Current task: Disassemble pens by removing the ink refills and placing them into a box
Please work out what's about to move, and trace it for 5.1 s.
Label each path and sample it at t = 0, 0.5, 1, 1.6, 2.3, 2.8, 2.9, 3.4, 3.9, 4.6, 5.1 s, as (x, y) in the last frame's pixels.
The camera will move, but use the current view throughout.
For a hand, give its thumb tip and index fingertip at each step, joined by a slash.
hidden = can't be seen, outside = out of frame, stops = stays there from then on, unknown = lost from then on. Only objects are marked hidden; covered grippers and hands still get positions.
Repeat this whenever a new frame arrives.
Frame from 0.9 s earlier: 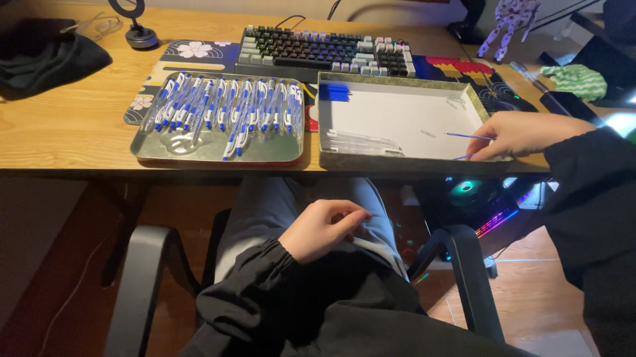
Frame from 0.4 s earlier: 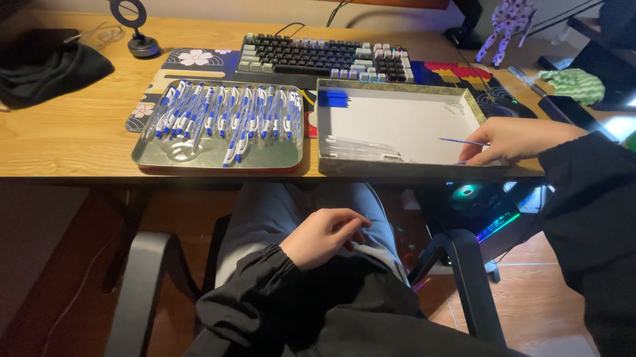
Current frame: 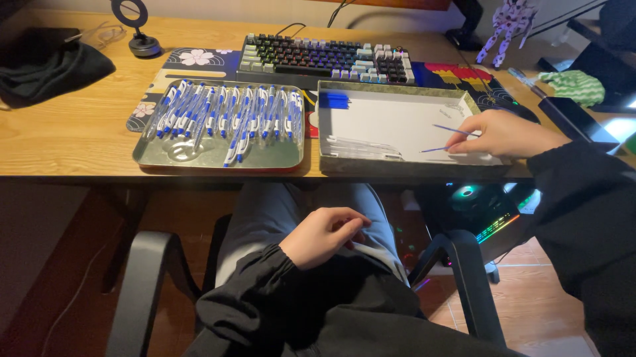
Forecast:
thin blue ink refill: (463, 132) (461, 143) (448, 103) (500, 53) (464, 132) (474, 123) (497, 108) (455, 164) (440, 167) (420, 168) (421, 168)
clear pen with blue and white clip: (236, 140) (236, 140) (236, 140) (236, 140) (236, 140) (236, 140) (236, 140) (239, 138) (229, 112) (338, 169) (338, 184)
left hand: (362, 222)/(371, 229) (361, 223)/(371, 231) (362, 225)/(369, 231) (360, 222)/(368, 230) (363, 226)/(371, 234) (332, 188)/(346, 185) (295, 153)/(308, 147) (251, 146)/(244, 134) (230, 129)/(227, 119) (325, 169)/(321, 152) (310, 156)/(317, 157)
right hand: (453, 150)/(451, 152) (452, 155)/(452, 156) (433, 111)/(439, 112) (502, 62)/(487, 73) (447, 139)/(455, 163) (461, 121)/(463, 148) (470, 103)/(465, 140) (454, 142)/(421, 178) (429, 149)/(400, 181) (378, 156)/(371, 162) (404, 150)/(372, 164)

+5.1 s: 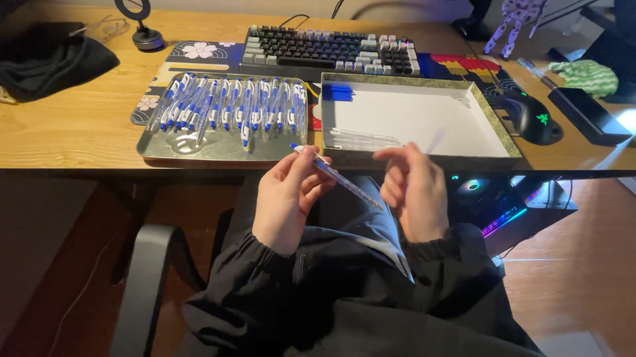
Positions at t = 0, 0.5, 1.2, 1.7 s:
thin blue ink refill: (422, 162) (379, 174) (376, 181) (371, 186)
left hand: (310, 149)/(318, 151) (320, 157)/(326, 158) (321, 157)/(319, 156) (332, 165)/(323, 155)
right hand: (405, 143)/(372, 157) (358, 163)/(340, 165) (351, 170)/(334, 170) (345, 172)/(334, 170)

